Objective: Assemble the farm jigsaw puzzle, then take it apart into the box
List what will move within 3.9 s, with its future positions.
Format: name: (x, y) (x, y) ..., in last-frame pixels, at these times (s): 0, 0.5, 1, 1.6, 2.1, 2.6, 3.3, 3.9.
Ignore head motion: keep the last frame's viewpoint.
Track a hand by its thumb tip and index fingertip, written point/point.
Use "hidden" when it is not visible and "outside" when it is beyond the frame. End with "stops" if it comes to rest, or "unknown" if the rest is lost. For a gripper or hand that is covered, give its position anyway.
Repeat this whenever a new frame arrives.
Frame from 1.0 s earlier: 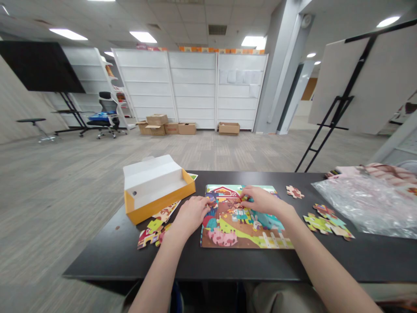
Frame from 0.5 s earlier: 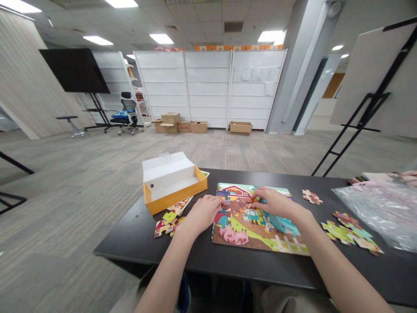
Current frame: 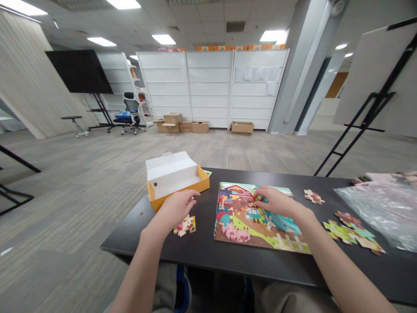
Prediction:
red barn puzzle piece: (164, 222) (164, 221) (163, 230) (227, 201) (241, 201) (239, 201) (240, 202) (223, 192)
left hand: (194, 200)/(199, 197) (168, 228)/(169, 217) (162, 241)/(163, 228) (225, 211)/(228, 200) (238, 209)/(241, 196) (221, 207)/(222, 199) (233, 207)/(235, 200) (220, 197)/(222, 188)

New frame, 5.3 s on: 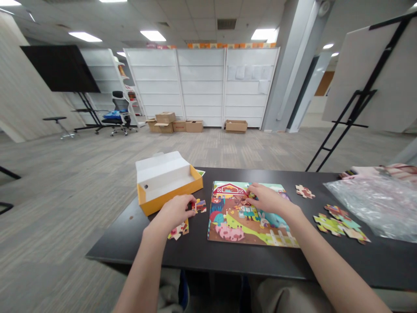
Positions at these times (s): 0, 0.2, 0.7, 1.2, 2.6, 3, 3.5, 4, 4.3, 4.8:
blue and purple puzzle piece: (200, 206) (200, 205) (220, 203) stops
yellow and pink puzzle piece: (178, 230) (178, 230) (178, 230) (178, 230) (178, 230) (175, 226) (203, 211) (258, 203) (262, 212) (261, 209)
left hand: (193, 213)/(195, 206) (195, 209)/(195, 204) (214, 208)/(219, 203) (217, 207)/(223, 202) (170, 218)/(166, 214) (177, 237)/(180, 218) (207, 218)/(210, 201) (255, 209)/(256, 195) (251, 216)/(251, 214) (252, 216)/(250, 216)
right hand: (247, 198)/(248, 198) (247, 198)/(249, 199) (246, 198)/(249, 198) (246, 198)/(249, 198) (246, 199)/(250, 199) (246, 199)/(250, 199) (244, 191)/(245, 193) (262, 202)/(261, 200) (263, 209)/(267, 209) (261, 202)/(267, 203)

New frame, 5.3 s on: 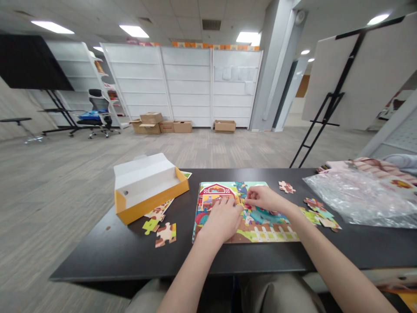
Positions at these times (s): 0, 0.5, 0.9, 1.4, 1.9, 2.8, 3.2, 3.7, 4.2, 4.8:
cream and brown puzzle piece: (286, 187) (286, 187) (286, 187) (283, 185) (283, 182) (256, 203) (256, 204) (255, 204) (261, 203) (261, 203)
left hand: (241, 215)/(241, 211) (241, 215)/(242, 211) (241, 215)/(243, 212) (241, 215)/(244, 210) (245, 217)/(250, 207) (245, 216)/(248, 207) (245, 216)/(249, 206) (248, 216)/(249, 207) (259, 218)/(254, 207) (261, 218)/(257, 206)
right hand: (245, 201)/(249, 201) (242, 200)/(246, 200) (240, 200)/(241, 201) (278, 185)/(288, 187) (281, 185)/(287, 186) (270, 207)/(258, 200) (269, 207)/(257, 200) (268, 209)/(254, 203) (278, 216)/(276, 204) (283, 197)/(281, 194)

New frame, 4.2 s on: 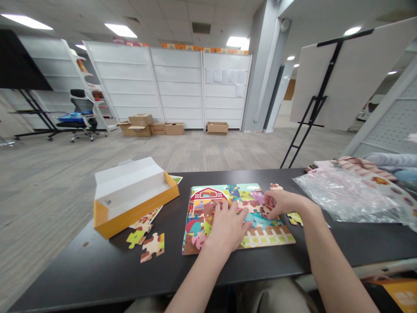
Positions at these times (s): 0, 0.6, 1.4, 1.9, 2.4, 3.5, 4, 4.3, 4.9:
pale green puzzle piece: hidden (243, 193) (244, 190) (245, 189) (247, 189) (248, 186) (252, 186) (253, 186) (251, 182)
right hand: (271, 218)/(268, 206) (275, 198)/(272, 195) (242, 191)/(246, 191) (245, 189)/(248, 190) (243, 193)/(250, 192) (248, 194)/(253, 195) (255, 187)/(258, 185) (250, 191)/(254, 185) (251, 185)/(253, 179)

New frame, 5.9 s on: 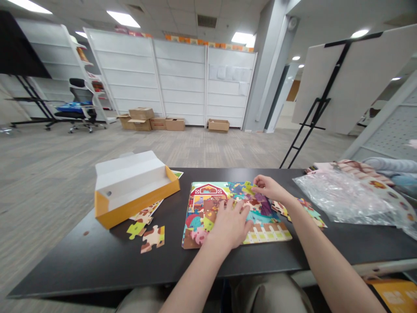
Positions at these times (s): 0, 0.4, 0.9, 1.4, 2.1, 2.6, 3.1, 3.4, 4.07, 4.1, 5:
pale green puzzle piece: (264, 189) (265, 189) (265, 188) (264, 189) (267, 180) (244, 186) stops
right hand: (251, 190)/(255, 186) (251, 194)/(251, 188) (263, 182)/(262, 182) (267, 187)/(263, 183) (267, 187)/(263, 177) (250, 190)/(245, 191) (251, 188)/(245, 191) (247, 188)/(245, 190) stops

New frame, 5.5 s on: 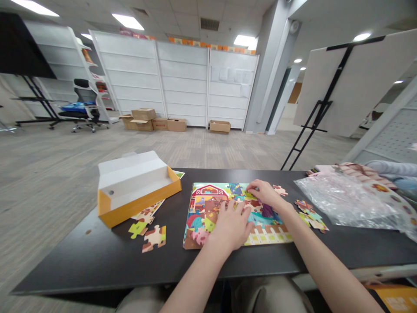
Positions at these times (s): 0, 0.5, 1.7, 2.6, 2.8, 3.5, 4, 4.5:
cream and brown puzzle piece: (280, 190) hidden hidden (279, 190) (280, 190) (272, 206) (261, 216) (263, 218)
right hand: (249, 190)/(247, 192) (266, 191)/(266, 188) (256, 188)/(251, 189) (276, 191)/(280, 188) (276, 184)/(279, 183) (265, 202)/(264, 200) (257, 212)/(254, 208) (257, 216)/(255, 211)

